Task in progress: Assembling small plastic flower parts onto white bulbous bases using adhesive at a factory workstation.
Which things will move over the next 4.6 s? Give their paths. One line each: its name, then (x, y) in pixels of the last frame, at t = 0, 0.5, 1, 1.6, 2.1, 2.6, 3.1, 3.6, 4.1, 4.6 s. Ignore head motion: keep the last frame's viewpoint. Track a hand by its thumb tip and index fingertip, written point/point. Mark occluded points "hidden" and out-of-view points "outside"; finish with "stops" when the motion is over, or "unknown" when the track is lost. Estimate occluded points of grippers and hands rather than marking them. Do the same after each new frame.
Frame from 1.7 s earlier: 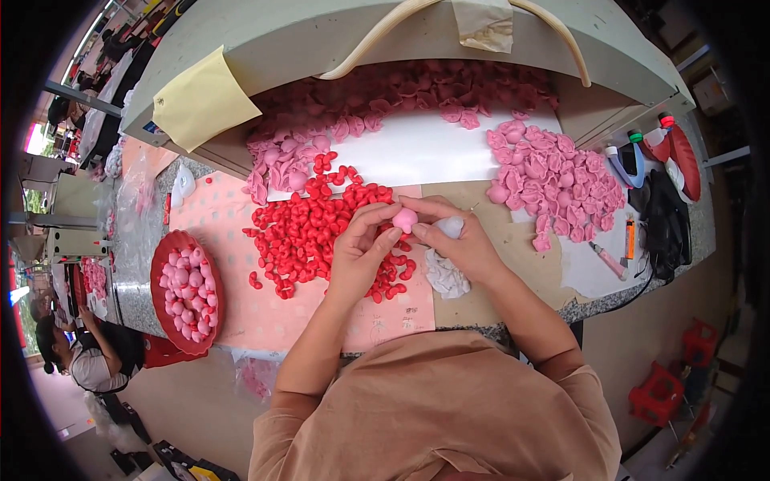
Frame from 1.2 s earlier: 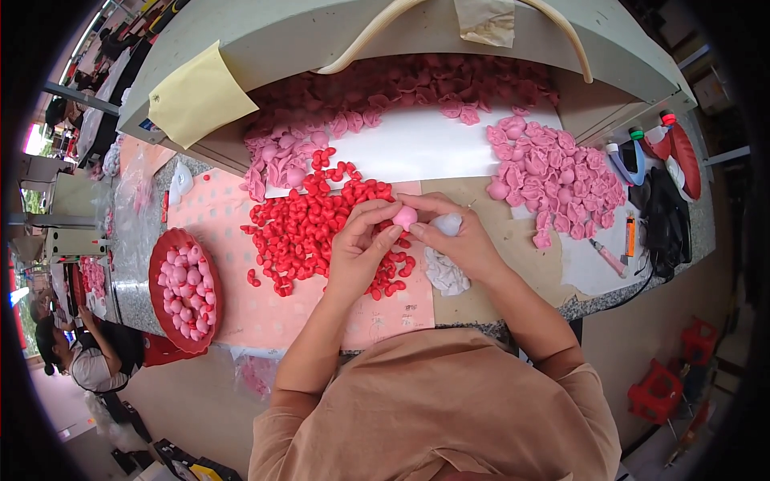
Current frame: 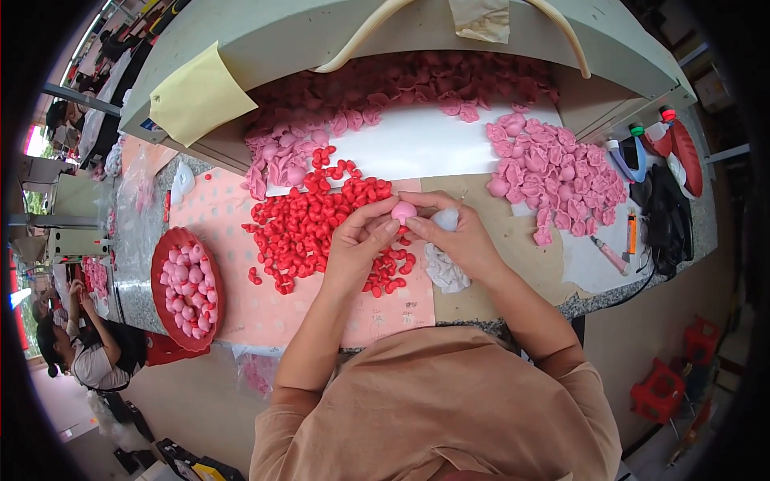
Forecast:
translucent glue bottle: (444, 219) (442, 223) (439, 227) (445, 221) (456, 218) (467, 206) (481, 212) (467, 219) (465, 219) (471, 220)
left hand: (391, 224)/(392, 199) (396, 225)/(395, 200) (403, 230)/(401, 202) (398, 229)/(392, 193) (404, 237)/(399, 200) stops
right hand: (412, 222)/(406, 199) (413, 226)/(405, 199) (415, 231)/(408, 201) (414, 225)/(408, 199) (421, 226)/(413, 200) (450, 220)/(456, 192) (485, 217)/(482, 205) (460, 223)/(470, 216) stops

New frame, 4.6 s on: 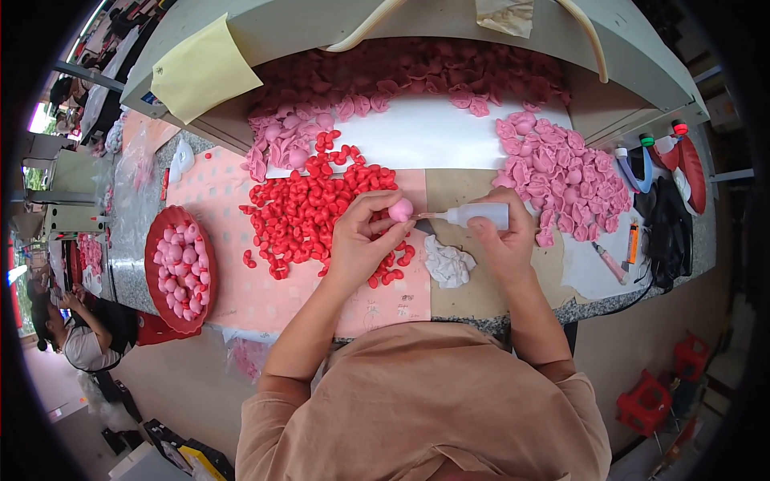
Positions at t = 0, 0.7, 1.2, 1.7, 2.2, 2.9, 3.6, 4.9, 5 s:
translucent glue bottle: (475, 215) (464, 272) (438, 217) (444, 193) (441, 195) (487, 194) (473, 211) (476, 222) (476, 222)
crumpled white cloth: (449, 263) (447, 263) (411, 218) (418, 213) (416, 214) (462, 206) (448, 203) stops
right hand: (467, 220)/(478, 212) (462, 273)/(457, 259) (418, 221)/(424, 207) (417, 204)/(427, 192) (414, 209)/(425, 193) (464, 200)/(475, 192) (452, 223)/(459, 198) (472, 227)/(480, 213) (472, 226)/(479, 214)

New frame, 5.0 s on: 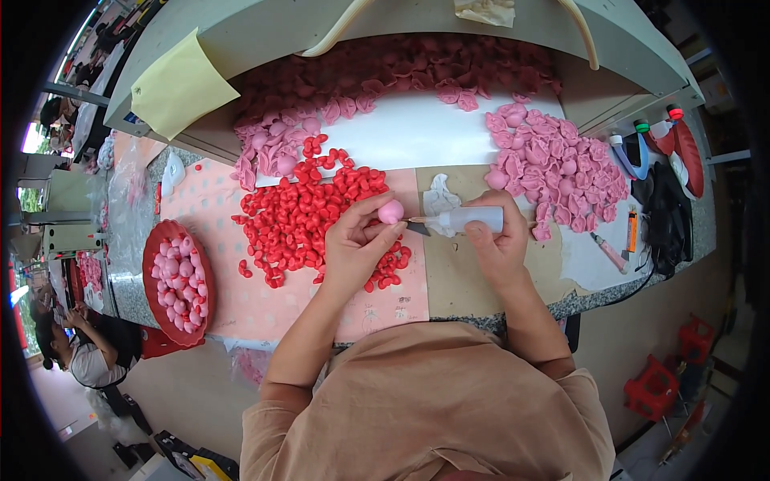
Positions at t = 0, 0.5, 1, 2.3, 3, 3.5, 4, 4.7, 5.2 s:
pink plastic bulb with red part: (390, 213) (391, 212) (392, 212) (392, 210) (392, 210) (386, 206) (391, 206) (400, 220) (405, 222)
translucent glue bottle: (469, 220) (462, 221) (463, 221) (459, 237) (479, 224) (473, 212) (489, 200) (437, 206) (438, 212)
crumpled white cloth: (440, 201) (440, 201) (440, 201) (440, 201) (440, 201) (438, 206) (451, 195) (404, 209) (403, 211)
left hand: (398, 228)/(389, 194) (400, 226)/(390, 195) (401, 227)/(391, 194) (399, 226)/(389, 194) (400, 226)/(390, 193) (392, 224)/(379, 185) (399, 225)/(386, 181) (407, 236)/(405, 204) (411, 233)/(408, 201)
right hand: (465, 225)/(472, 211) (456, 226)/(466, 212) (455, 225)/(465, 211) (438, 253)/(460, 223) (468, 233)/(484, 211) (457, 209)/(461, 198) (462, 197)/(465, 188) (405, 212)/(413, 195) (406, 217)/(411, 195)

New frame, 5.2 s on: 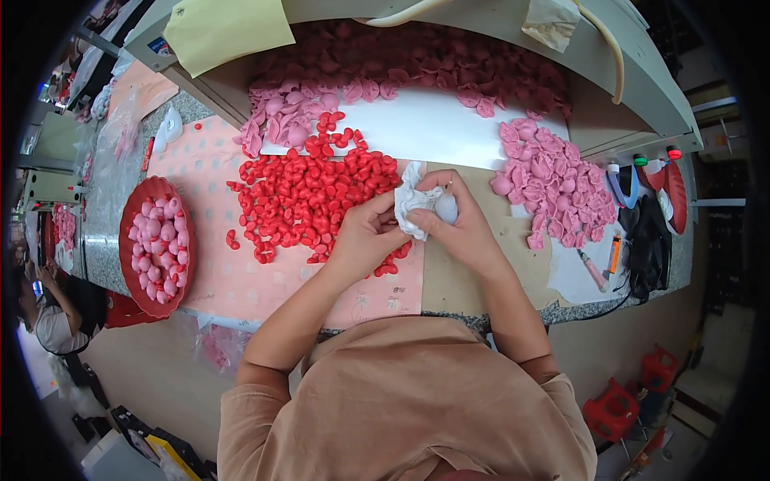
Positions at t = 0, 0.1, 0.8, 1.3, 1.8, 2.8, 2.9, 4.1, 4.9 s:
pink plastic bulb with red part: (411, 213) (412, 213) (409, 198) stops
crumpled white cloth: (413, 201) (421, 198) (468, 163) stops
left hand: (415, 224)/(416, 193) (417, 228)/(419, 193) (395, 204)/(405, 174) (399, 210)/(407, 177) stops

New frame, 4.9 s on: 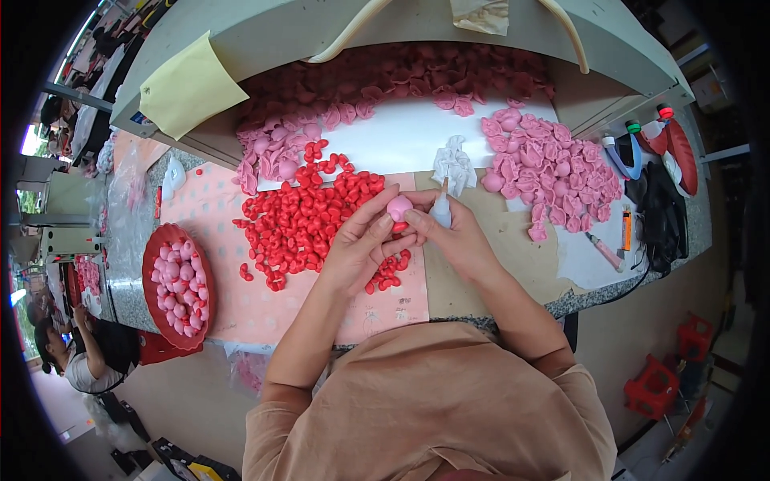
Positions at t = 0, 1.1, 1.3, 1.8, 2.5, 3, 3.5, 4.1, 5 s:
translucent glue bottle: (440, 210) (442, 211) (442, 212) (441, 213) (438, 215) (436, 216) (436, 220) (438, 232) (436, 226)
right hand: (411, 214)/(403, 200) (412, 223)/(404, 203) (411, 224)/(404, 204) (411, 224)/(403, 205) (407, 223)/(403, 200) (407, 221)/(404, 197) (405, 224)/(404, 195) (409, 235)/(405, 201) (408, 228)/(404, 198)

